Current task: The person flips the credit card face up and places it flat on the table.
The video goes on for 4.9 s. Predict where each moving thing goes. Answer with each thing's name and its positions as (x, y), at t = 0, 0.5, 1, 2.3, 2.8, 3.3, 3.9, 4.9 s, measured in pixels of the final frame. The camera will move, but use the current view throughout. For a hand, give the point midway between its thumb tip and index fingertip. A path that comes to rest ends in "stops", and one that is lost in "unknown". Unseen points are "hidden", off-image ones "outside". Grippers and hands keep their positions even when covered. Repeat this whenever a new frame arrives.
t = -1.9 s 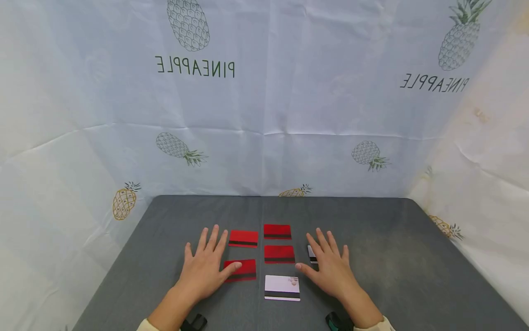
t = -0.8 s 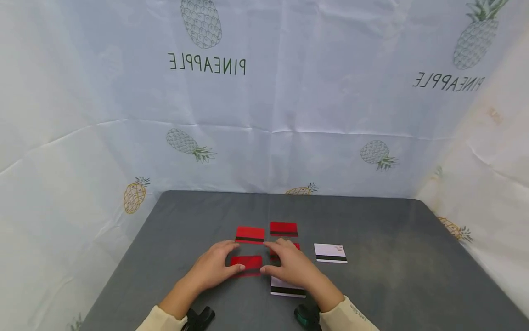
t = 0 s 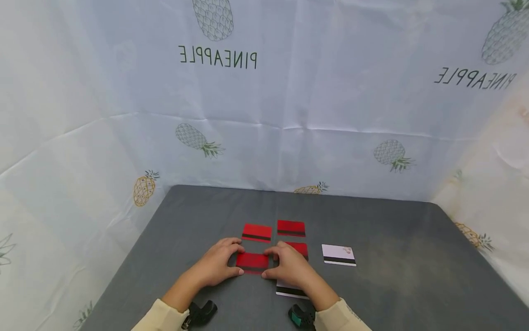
red VIP card: (252, 263) (253, 263) (253, 262) (262, 258) (263, 256) (256, 257) (253, 259) (247, 259)
right hand: (262, 268) (260, 268) (260, 267) (252, 265) (252, 261) (252, 261) (251, 262) (257, 264)

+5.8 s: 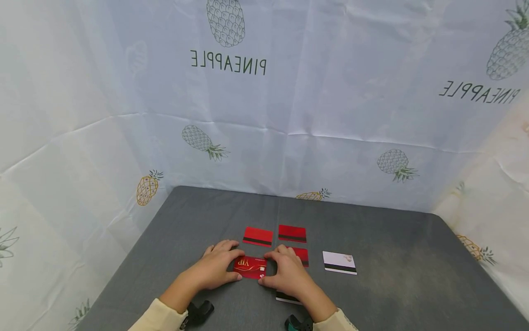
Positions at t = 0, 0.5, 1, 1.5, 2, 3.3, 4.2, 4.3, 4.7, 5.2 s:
left hand: (243, 270) (243, 271) (242, 271) (244, 245) (248, 237) (247, 240) (247, 239) (246, 238) (253, 239) (258, 240)
right hand: (260, 273) (261, 261) (264, 237) (267, 241) (267, 242) (265, 241) (264, 239) (264, 238) (263, 238) (259, 239)

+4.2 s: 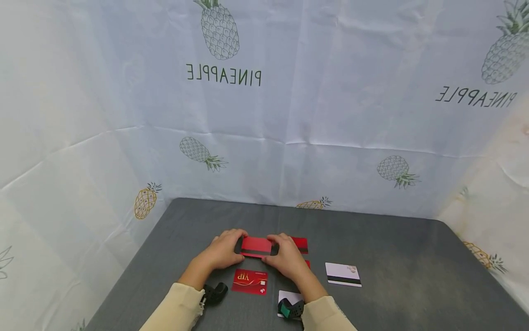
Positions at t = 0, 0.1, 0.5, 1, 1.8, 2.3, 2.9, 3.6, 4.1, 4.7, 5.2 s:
left hand: (246, 250) (245, 250) (252, 250) (258, 251) (258, 248) (258, 251) (249, 251) stops
right hand: (264, 249) (264, 249) (262, 249) (258, 250) (260, 246) (257, 247) (261, 248) (262, 257) (262, 257) (263, 253) (297, 281)

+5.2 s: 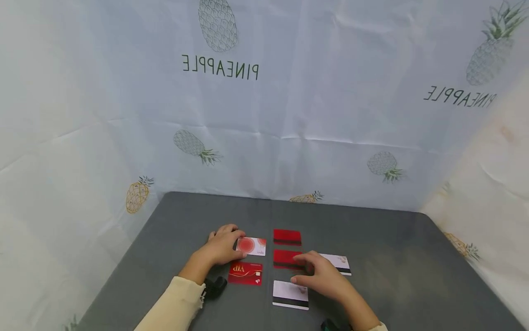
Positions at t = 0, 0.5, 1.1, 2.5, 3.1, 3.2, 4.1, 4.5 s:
pale pink floral card: (291, 294) (291, 294) (292, 282) (293, 280) (296, 282) (297, 283) (299, 279) (298, 276)
left hand: (244, 247) (245, 243) (279, 265) (282, 286) (286, 287) stops
right hand: (291, 272) (301, 294) (302, 288) (302, 285) (299, 289) (297, 289) (290, 283) (293, 280)

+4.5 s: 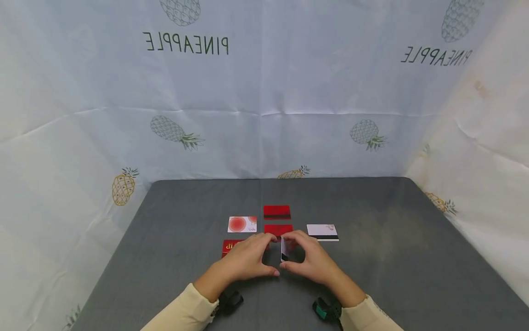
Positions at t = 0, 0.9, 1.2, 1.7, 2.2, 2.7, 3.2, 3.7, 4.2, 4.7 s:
pale pink floral card: (286, 250) (281, 250) (279, 251) (279, 249) (281, 255) (281, 258) (280, 259) stops
left hand: (277, 261) (278, 261) (276, 261) (270, 259) (269, 261) (268, 264) (267, 264) (267, 265) (268, 245) (271, 238)
right hand: (281, 254) (282, 254) (283, 250) (288, 252) (291, 259) stops

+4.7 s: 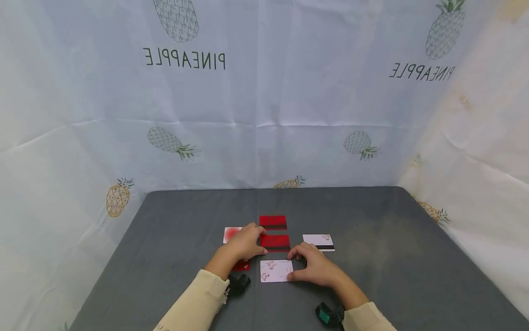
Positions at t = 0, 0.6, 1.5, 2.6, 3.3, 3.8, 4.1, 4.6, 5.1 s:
right hand: (288, 273) (283, 254) (278, 244) (274, 246) (274, 245) (277, 242) (280, 242) (278, 242) (278, 237)

